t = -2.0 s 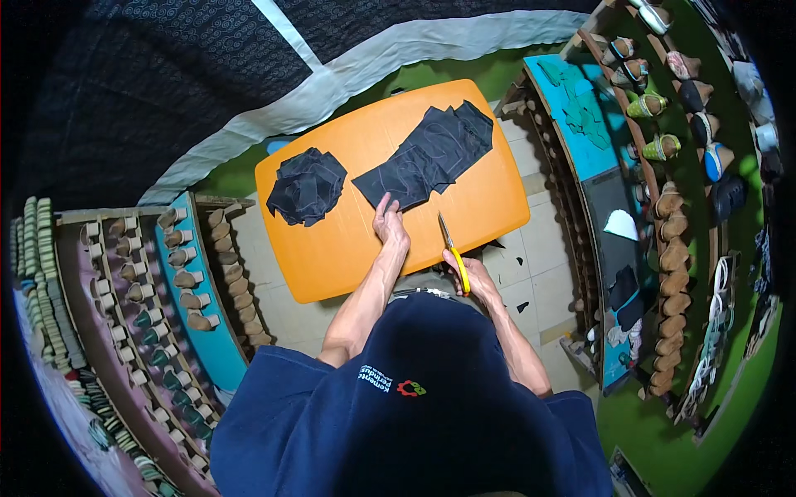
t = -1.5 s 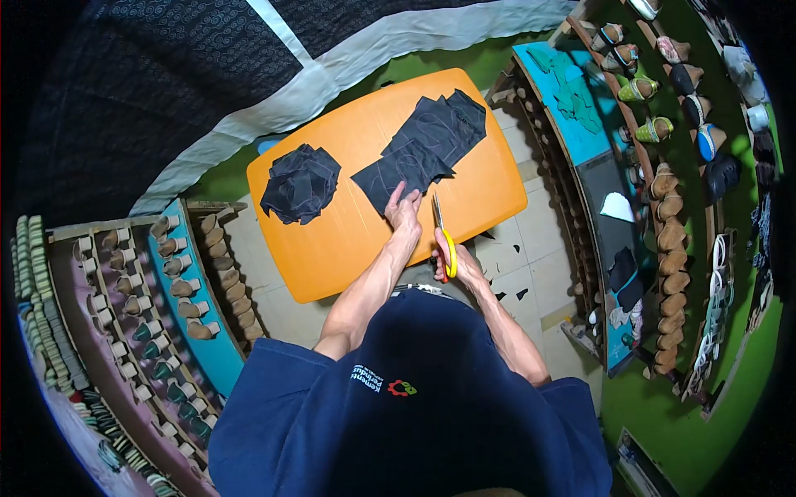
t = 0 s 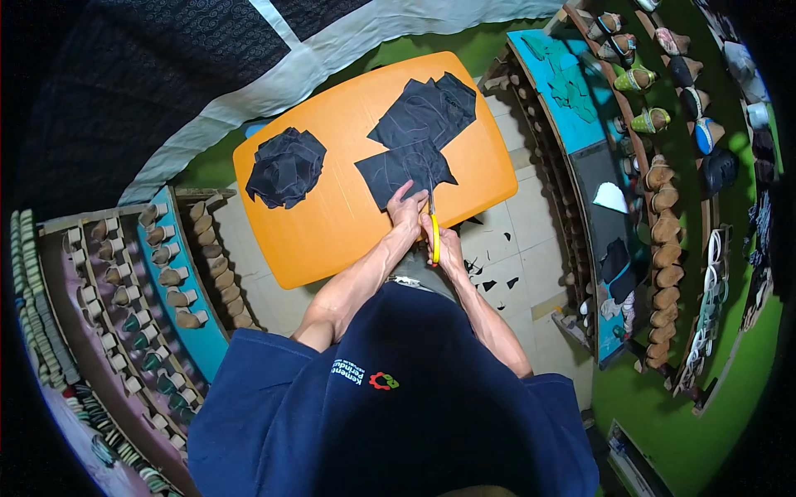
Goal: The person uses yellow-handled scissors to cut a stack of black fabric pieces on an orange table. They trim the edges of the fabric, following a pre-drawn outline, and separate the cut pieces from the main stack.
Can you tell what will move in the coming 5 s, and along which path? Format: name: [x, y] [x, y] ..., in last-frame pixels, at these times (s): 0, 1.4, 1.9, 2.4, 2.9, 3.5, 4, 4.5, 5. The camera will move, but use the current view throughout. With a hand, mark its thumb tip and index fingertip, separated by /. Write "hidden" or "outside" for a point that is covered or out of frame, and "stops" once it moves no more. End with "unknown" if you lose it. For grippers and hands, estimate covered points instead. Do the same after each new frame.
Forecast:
yellow-handled scissors: [433, 221] [437, 205] [452, 207] [461, 176] [451, 169] [467, 169] [471, 173] stops
black fabric piece with drawn outline: [404, 173] [408, 178] [421, 162] [439, 90] [416, 104] [431, 95] [438, 105] [440, 112] [433, 108]
left hand: [424, 192]/[411, 180] [423, 198]/[412, 186] [423, 181]/[412, 156] [432, 130]/[432, 98] [407, 128]/[397, 88] [412, 107]/[405, 58] [416, 123]/[407, 79] [422, 126]/[410, 86] [414, 121]/[403, 75]
right hand: [426, 219]/[430, 244] [434, 199]/[429, 227] [448, 202]/[443, 228] [473, 186]/[435, 182] [469, 185]/[423, 178] [465, 182]/[446, 190] [475, 187]/[446, 189] [482, 195]/[449, 195] [491, 197]/[453, 199]

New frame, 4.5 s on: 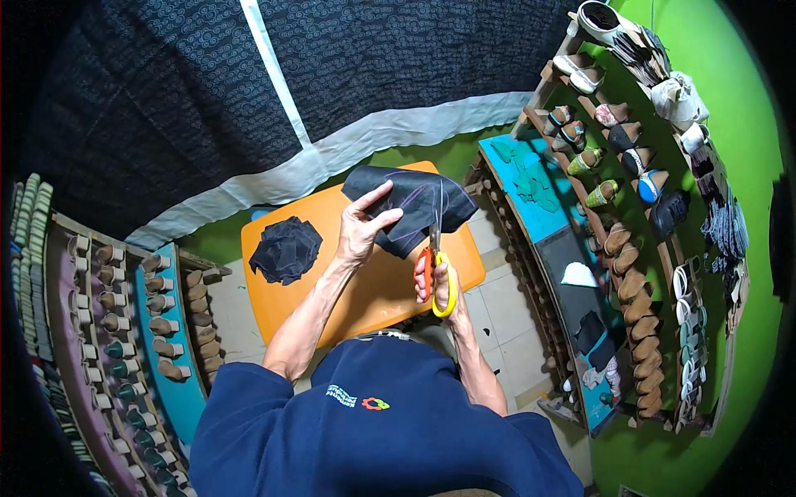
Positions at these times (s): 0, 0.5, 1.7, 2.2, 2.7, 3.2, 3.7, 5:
yellow-handled scissors: [437, 253] [434, 252] [430, 253] [428, 249] [431, 248] [419, 262] [419, 268] [421, 270]
black fabric piece with drawn outline: [412, 205] [406, 202] [401, 189] [405, 199] [406, 200] [400, 216] [396, 223] [403, 223]
left hand: [398, 215]/[391, 185] [392, 211]/[386, 177] [392, 197]/[394, 160] [399, 213]/[398, 174] [400, 212]/[399, 174] [379, 213]/[375, 196] [404, 234]/[397, 213] [395, 237]/[400, 206]
right hand: [441, 264]/[419, 270] [446, 262]/[422, 273] [442, 266]/[409, 270] [426, 255]/[407, 262] [428, 252]/[411, 262] [413, 264]/[409, 282] [413, 270]/[414, 292] [411, 278]/[424, 296]

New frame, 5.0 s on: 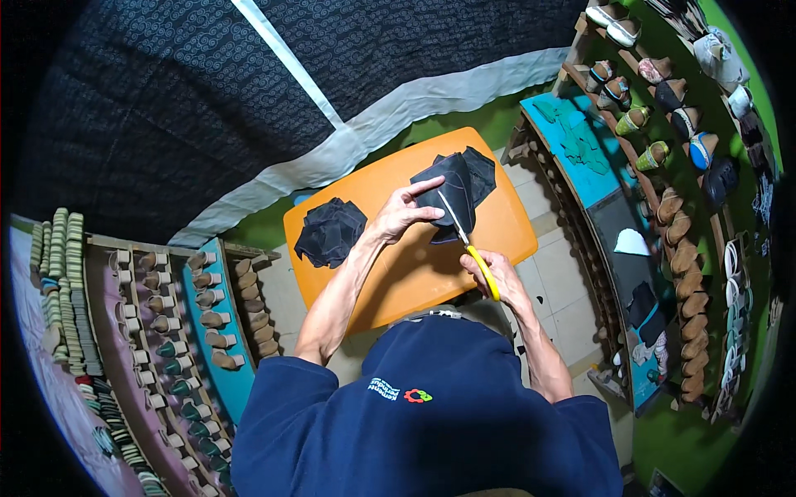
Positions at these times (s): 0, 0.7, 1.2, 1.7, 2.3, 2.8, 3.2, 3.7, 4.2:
black fabric piece with drawn outline: [448, 199] [441, 210] [439, 219] [437, 222] [438, 220] [445, 214] [443, 213] [439, 211] [443, 221]
left hand: [441, 215]/[444, 180] [436, 220]/[448, 194] [438, 225]/[451, 199] [435, 218]/[446, 196] stops

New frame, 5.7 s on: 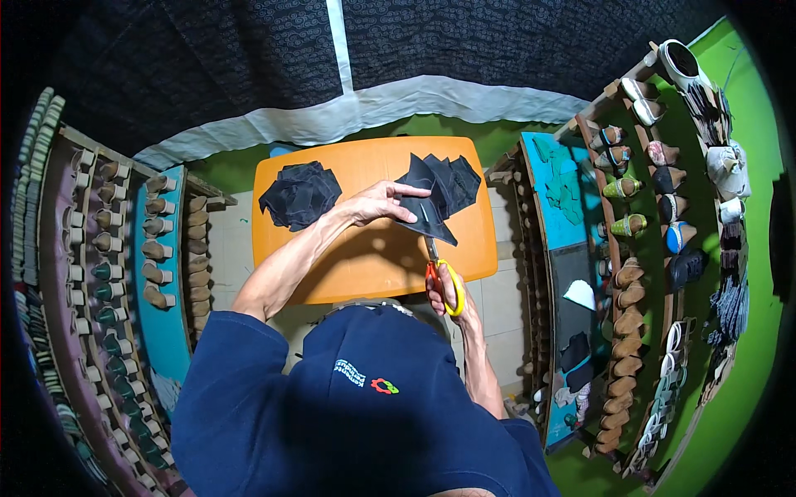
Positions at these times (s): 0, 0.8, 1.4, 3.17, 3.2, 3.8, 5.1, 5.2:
yellow-handled scissors: [437, 261] [434, 263] [428, 272] [415, 289] [414, 288] [412, 284] [413, 268] [406, 272]
black fabric piece with drawn outline: [424, 206] [419, 210] [412, 223] [407, 255] [407, 253] [407, 254] [397, 242] [381, 224]
left hand: [412, 221]/[430, 196] [414, 228]/[426, 200] [412, 239]/[417, 214] [401, 262]/[401, 243] [402, 263]/[402, 244] [401, 266]/[398, 245] [393, 251]/[390, 227] [383, 235]/[373, 206]
right hand: [442, 263]/[433, 287] [436, 263]/[427, 289] [426, 277]/[424, 301] [407, 281]/[406, 307] [407, 280]/[406, 306] [407, 275]/[405, 302] [404, 262]/[406, 288] [394, 277]/[405, 295]

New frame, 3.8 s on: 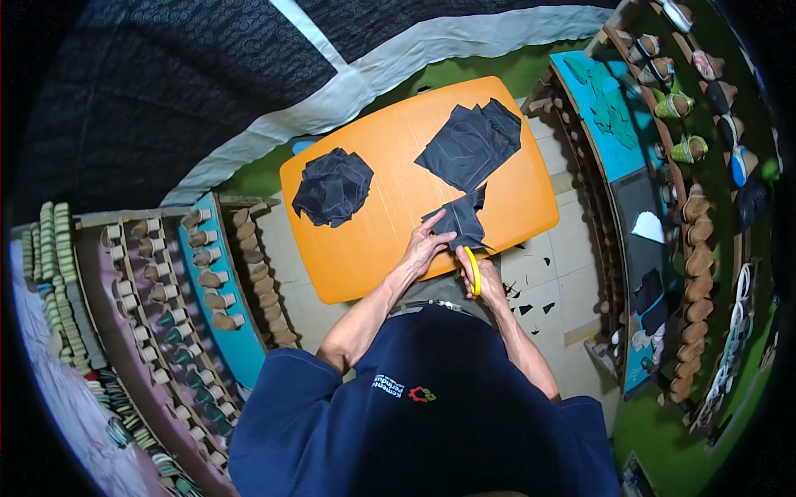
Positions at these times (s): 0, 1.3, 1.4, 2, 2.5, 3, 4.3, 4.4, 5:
yellow-handled scissors: [469, 256] [466, 239] [460, 244] [509, 202] [503, 173] [468, 223] [464, 212] stops
black fabric piece with drawn outline: [458, 221] [444, 212] [422, 198] [446, 204] [453, 183] [423, 146] [422, 157] stops
left hand: [454, 237]/[446, 212] [442, 224]/[433, 196] [427, 210]/[408, 180] [441, 206]/[459, 161] [429, 202]/[440, 179] [430, 150]/[416, 128] [431, 165]/[422, 136] [433, 166]/[423, 136] [440, 173]/[430, 140]
right hand: [461, 249]/[465, 276] [455, 236]/[463, 261] [448, 253]/[464, 268] [474, 213]/[486, 213] [461, 191]/[482, 184] [458, 229]/[455, 237] [454, 216]/[463, 239] [455, 219]/[466, 241] [462, 223]/[462, 241]

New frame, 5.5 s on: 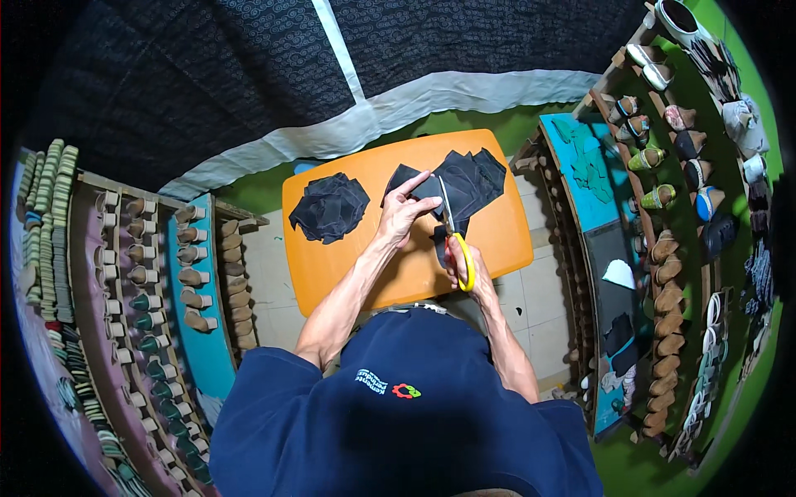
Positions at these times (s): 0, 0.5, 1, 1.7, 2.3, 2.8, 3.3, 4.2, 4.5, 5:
yellow-handled scissors: [454, 235] [448, 232] [461, 245] [449, 259] [450, 255] [450, 254] [450, 254] [452, 247] [454, 244] [451, 240]
black fabric piece with drawn outline: [415, 190] [415, 194] [412, 221] [415, 211] [416, 201] [417, 200] [415, 200] [425, 204] stops
left hand: [438, 203]/[430, 175] [427, 193]/[419, 172] [423, 220]/[421, 200] [422, 213]/[423, 196] [426, 211]/[429, 184] [428, 209]/[429, 182] [427, 207]/[428, 181] [429, 203]/[429, 181] [436, 212]/[433, 187] [433, 211]/[428, 187]
right hand: [450, 235]/[450, 260] [443, 233]/[444, 259] [456, 245]/[453, 270] [442, 264]/[440, 280] [440, 264]/[448, 278] [438, 263]/[449, 277] [439, 263]/[449, 279] [444, 255]/[450, 273] [444, 250]/[448, 267] [442, 247]/[451, 266]

